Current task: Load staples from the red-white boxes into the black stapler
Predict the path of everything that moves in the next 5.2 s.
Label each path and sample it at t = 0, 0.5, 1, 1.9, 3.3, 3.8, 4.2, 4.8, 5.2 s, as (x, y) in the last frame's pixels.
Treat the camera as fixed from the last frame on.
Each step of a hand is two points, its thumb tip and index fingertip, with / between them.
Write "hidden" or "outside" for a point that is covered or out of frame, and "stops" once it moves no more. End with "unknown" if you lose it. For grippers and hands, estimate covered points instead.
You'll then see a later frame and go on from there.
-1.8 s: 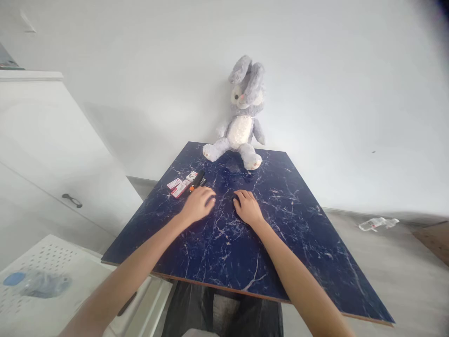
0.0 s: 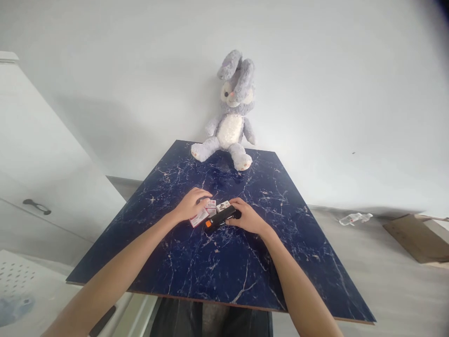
black stapler with orange button: (220, 218) (223, 207) (221, 207) hidden hidden (224, 209) stops
red-white staple box: (199, 218) (199, 218) (197, 213) (217, 210) (204, 205) (209, 207) (209, 205) (216, 202) (212, 207)
red-white staple box: (210, 204) (206, 195) stops
left hand: (209, 200)/(214, 198) (208, 209)/(211, 205) (199, 211)/(202, 204) (207, 217)/(215, 207) (197, 197)/(200, 197) (202, 201)/(205, 199) (203, 201)/(205, 199) (204, 204)/(207, 199) (204, 204)/(208, 202)
right hand: (228, 222)/(225, 209) (228, 214)/(231, 211) (249, 216)/(247, 211) (224, 208)/(225, 194) (221, 216)/(214, 212) (229, 212)/(225, 210) (235, 204)/(235, 203) (234, 201)/(232, 199) (230, 205)/(227, 204)

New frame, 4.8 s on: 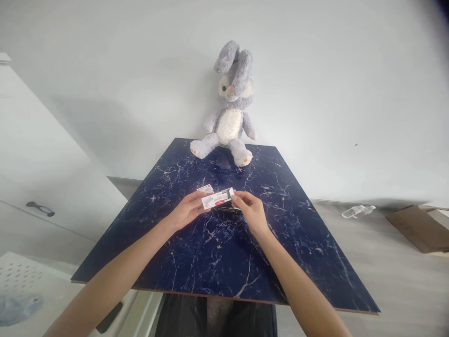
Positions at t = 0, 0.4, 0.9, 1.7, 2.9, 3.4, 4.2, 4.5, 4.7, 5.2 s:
black stapler with orange button: (226, 206) (226, 206) (226, 206) (223, 204) (222, 204) (222, 204) (221, 205) (220, 205) (220, 207) (226, 219)
red-white staple box: (216, 198) (212, 204) (210, 216) stops
left hand: (204, 200)/(207, 196) (204, 200)/(208, 199) (201, 199)/(202, 198) (203, 200)/(205, 201) (203, 201)/(206, 202) (203, 202)/(206, 202) (204, 204)/(208, 200) (208, 209)/(210, 196) (208, 208)/(212, 194) (212, 204)/(216, 195)
right hand: (235, 196)/(233, 194) (230, 201)/(228, 200) (244, 204)/(239, 203) (244, 211)/(242, 207) (245, 201)/(240, 198) (240, 208)/(235, 206) (241, 210)/(237, 206) (243, 215)/(247, 201) (232, 221)/(238, 196) (252, 214)/(253, 208)

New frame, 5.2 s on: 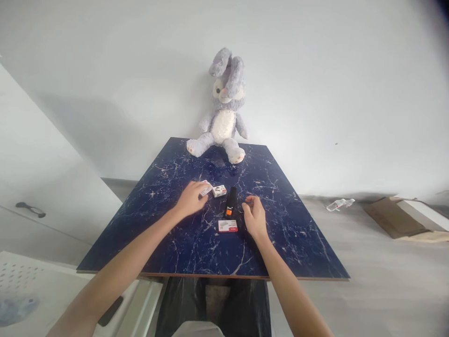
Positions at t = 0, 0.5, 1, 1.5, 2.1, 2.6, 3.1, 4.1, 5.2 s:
red-white staple box: (227, 226) (231, 230) (207, 205) (208, 202) (209, 207) (208, 205) (216, 205) hidden (223, 206)
red-white staple box: (205, 187) (206, 197) (203, 210) (206, 212) (206, 215) (207, 212) (214, 214) hidden (222, 213)
small white box with black print: (220, 191) (220, 191) (220, 191) (219, 194) (225, 193) (243, 202) (240, 203) (221, 194) (223, 194)
left hand: (210, 197)/(213, 189) (210, 209)/(211, 189) (209, 224)/(215, 195) (211, 218)/(213, 193) (207, 221)/(211, 194) (213, 222)/(217, 186) (219, 216)/(218, 199) unknown
right hand: (246, 204)/(247, 200) (229, 233)/(234, 230) (210, 215)/(209, 209) (220, 202)/(221, 195) (225, 200)/(229, 197) (241, 209)/(246, 209) (240, 211)/(244, 211) (234, 192)/(236, 189) (235, 201)/(231, 198)

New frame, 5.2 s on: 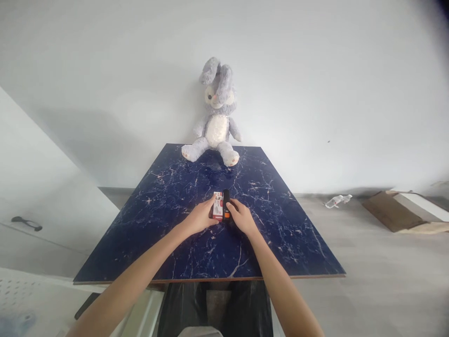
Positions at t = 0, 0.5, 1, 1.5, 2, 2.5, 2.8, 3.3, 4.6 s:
black stapler with orange button: (227, 204) (272, 183) (276, 181) (276, 181) (276, 181) (274, 180) (226, 179) (182, 181) (185, 182)
red-white staple box: (218, 209) (268, 183) (268, 184) (267, 185) (267, 185) (266, 184) (218, 186) (169, 183) (161, 176)
red-white staple box: (217, 216) (268, 189) (267, 190) (267, 191) (267, 191) (265, 190) (219, 194) hidden (164, 188)
small white box with black print: (218, 197) (263, 176) (264, 176) (264, 176) (264, 176) (263, 176) (215, 178) (178, 177) (177, 177)
left hand: (219, 221)/(219, 193) (271, 193)/(268, 178) (202, 195)/(201, 186) (196, 195)/(194, 187) (196, 195)/(194, 187) (196, 195)/(194, 188) (193, 192)/(192, 185) (175, 186)/(171, 178) (160, 179)/(160, 174)
right hand: (230, 204)/(226, 200) (276, 182)/(276, 179) (254, 183)/(255, 173) (224, 202)/(223, 194) (224, 203)/(222, 195) (273, 184)/(273, 187) (226, 185)/(227, 184) unknown

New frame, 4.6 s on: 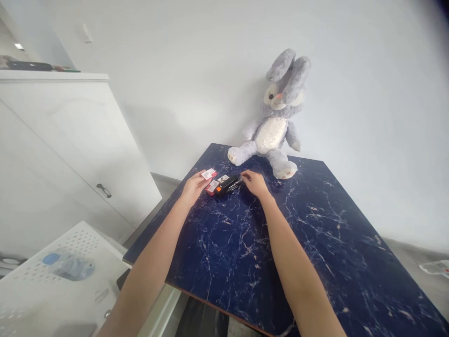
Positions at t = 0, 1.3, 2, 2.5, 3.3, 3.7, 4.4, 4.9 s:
red-white staple box: (208, 174) (228, 185) (229, 182) (212, 185) hidden hidden (197, 176) (200, 184)
left hand: (206, 177)/(207, 172) (225, 185)/(226, 180) (224, 182)/(227, 176) (210, 182)/(210, 178) (223, 198)/(224, 180) (213, 188)/(217, 184) (200, 181)/(201, 177) (240, 197)/(242, 190)
right hand: (244, 178)/(240, 176) (241, 177)/(241, 177) (237, 180)/(234, 176) (243, 188)/(248, 177) (237, 190)/(236, 177) (243, 189)/(243, 179) (259, 214)/(253, 206) (276, 216)/(278, 203)

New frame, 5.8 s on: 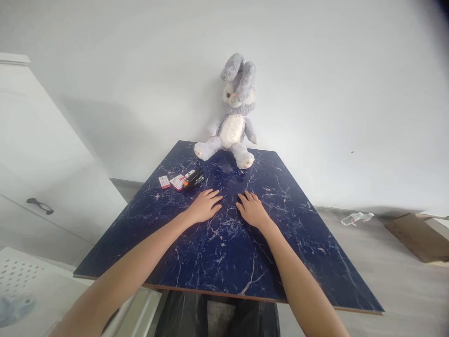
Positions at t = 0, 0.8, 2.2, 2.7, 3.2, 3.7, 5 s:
black stapler with orange button: (194, 180) (194, 180) (231, 202) (235, 204) (233, 205) (235, 204) (239, 204)
red-white staple box: (178, 182) hidden (215, 218) (215, 218) (215, 218) (215, 218) (213, 210)
right hand: (238, 203)/(238, 195) (238, 203)/(239, 194) (235, 209)/(239, 198) (243, 211)/(242, 204) (257, 210)/(253, 206) (254, 201)/(251, 201) (216, 223)/(212, 206)

